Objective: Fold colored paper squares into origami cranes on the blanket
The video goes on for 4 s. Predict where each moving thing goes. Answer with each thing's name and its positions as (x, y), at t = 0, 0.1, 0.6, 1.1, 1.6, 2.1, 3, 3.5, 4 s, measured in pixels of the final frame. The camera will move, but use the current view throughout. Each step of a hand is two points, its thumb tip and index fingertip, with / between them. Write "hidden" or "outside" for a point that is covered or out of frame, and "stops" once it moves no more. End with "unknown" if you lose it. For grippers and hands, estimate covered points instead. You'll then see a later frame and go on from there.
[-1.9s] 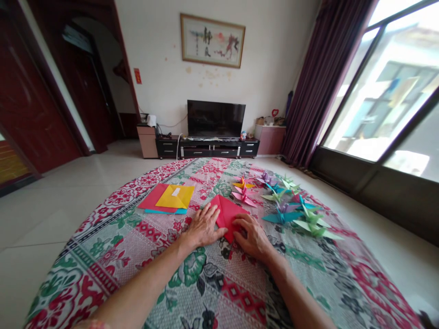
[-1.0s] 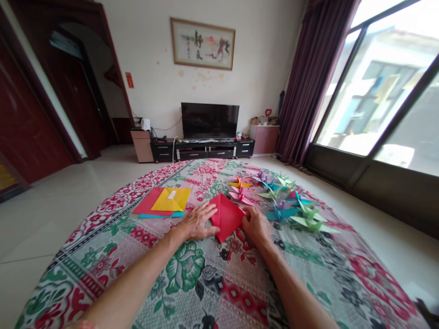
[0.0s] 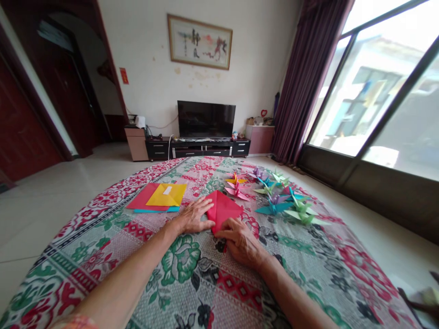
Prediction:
left hand: (214, 224)/(214, 203) (214, 224)/(215, 204) (213, 225)/(216, 209) (214, 229)/(216, 209) (215, 230)/(216, 209) (215, 230)/(217, 209) (214, 230)/(217, 210) (212, 219)/(216, 209) (208, 204)/(213, 201)

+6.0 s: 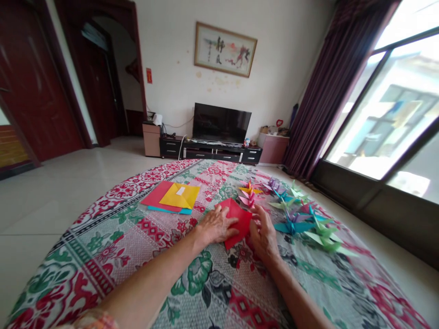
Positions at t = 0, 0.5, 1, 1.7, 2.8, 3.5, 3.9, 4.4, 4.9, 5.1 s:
left hand: (239, 232)/(238, 222) (234, 225)/(232, 222) (225, 227)/(231, 221) (226, 227)/(231, 219) (225, 227)/(230, 222) (224, 218)/(231, 216) (224, 218)/(229, 217) (224, 218)/(229, 218) (223, 218)/(230, 217) (224, 218)/(232, 215)
right hand: (253, 220)/(252, 206) (245, 225)/(235, 220) (236, 223)/(230, 217) (234, 222)/(229, 213) (234, 222)/(227, 213) (234, 221)/(228, 213) (234, 222)/(229, 211) (234, 221)/(229, 215) stops

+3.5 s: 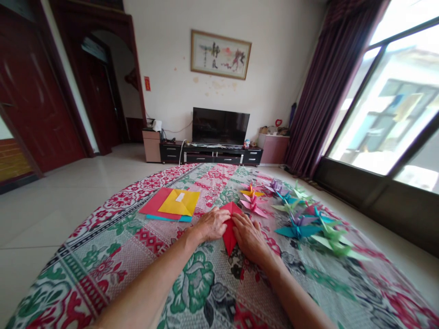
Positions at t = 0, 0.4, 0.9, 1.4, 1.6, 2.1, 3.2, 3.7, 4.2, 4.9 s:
red folded origami paper: (230, 227) (230, 227) (230, 227) (230, 227) (231, 227) (231, 226) (231, 226) (231, 226) (230, 223) (231, 218)
left hand: (225, 225)/(233, 221) (225, 224)/(231, 222) (225, 224)/(231, 224) (225, 224)/(232, 223) (225, 224)/(234, 220) (228, 224)/(233, 224) (233, 225)/(235, 226) stops
right hand: (236, 227)/(230, 218) (236, 228)/(231, 216) (236, 227)/(231, 220) (236, 226)/(230, 221) (236, 227)/(232, 220) (237, 227)/(234, 217) (238, 228)/(234, 215) (237, 229)/(233, 216) (234, 232)/(232, 218) (236, 233)/(237, 213)

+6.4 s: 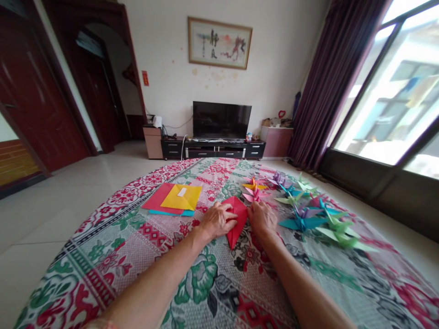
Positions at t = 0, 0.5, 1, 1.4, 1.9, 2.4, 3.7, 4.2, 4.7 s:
left hand: (237, 222)/(239, 219) (237, 221)/(239, 219) (237, 220)/(238, 219) (237, 220)/(239, 219) (237, 221)/(239, 220) (230, 212)/(236, 204) (218, 220)/(223, 226) (222, 219)/(231, 222) (224, 219)/(232, 214)
right hand: (250, 207)/(251, 209) (246, 224)/(240, 225) (239, 245)/(234, 251) (239, 252)/(234, 256) (243, 227)/(237, 224) (235, 226)/(243, 207) (236, 224)/(240, 207) (245, 228)/(243, 205) (254, 219)/(250, 202)

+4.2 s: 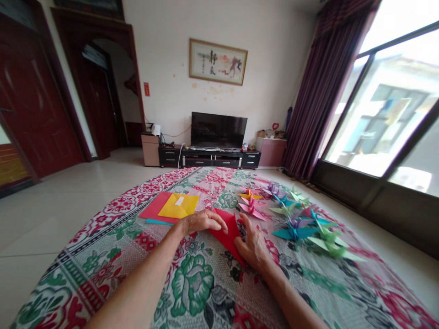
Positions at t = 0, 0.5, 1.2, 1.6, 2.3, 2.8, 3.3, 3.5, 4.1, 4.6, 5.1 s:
red folded origami paper: (228, 231) (230, 229) (226, 238) (224, 235) (225, 222) (225, 221) (226, 218) stops
left hand: (219, 229)/(227, 232) (220, 229)/(228, 224) (230, 247)/(232, 224) (218, 221)/(218, 213) (207, 212)/(214, 207) (203, 214)/(212, 211) (208, 214)/(213, 211) (206, 214)/(213, 214) (214, 213)/(217, 203) (206, 215)/(219, 206) (212, 214)/(220, 204)
right hand: (240, 237)/(239, 215) (249, 228)/(246, 212) (241, 233)/(234, 229) (239, 236)/(234, 233) (237, 234)/(233, 226) (240, 236)/(229, 231) (230, 237)/(227, 234) (230, 240)/(221, 232) (226, 240)/(220, 234) (228, 243)/(216, 229) (225, 237)/(218, 234)

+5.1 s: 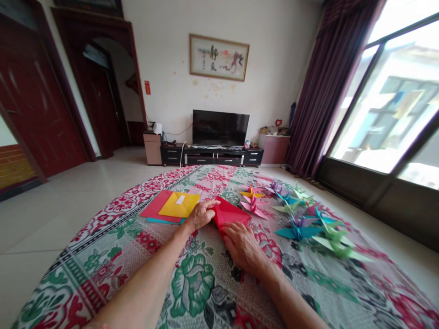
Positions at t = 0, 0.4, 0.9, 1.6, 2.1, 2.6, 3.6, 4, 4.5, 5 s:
left hand: (212, 212)/(221, 203) (214, 211)/(220, 202) (213, 216)/(222, 202) (212, 223)/(223, 214) (213, 218)/(219, 207) (216, 211)/(221, 211) (222, 224)/(225, 220) (224, 228)/(225, 218) (226, 236)/(225, 217) (226, 235)/(225, 217)
right hand: (226, 236)/(219, 233) (227, 231)/(227, 239) (232, 234)/(232, 243) (234, 239)/(235, 246) (227, 239)/(229, 246) (227, 234)/(226, 241) (237, 240)/(230, 236) (232, 243)/(229, 235) (234, 250)/(234, 229) (230, 246)/(233, 229)

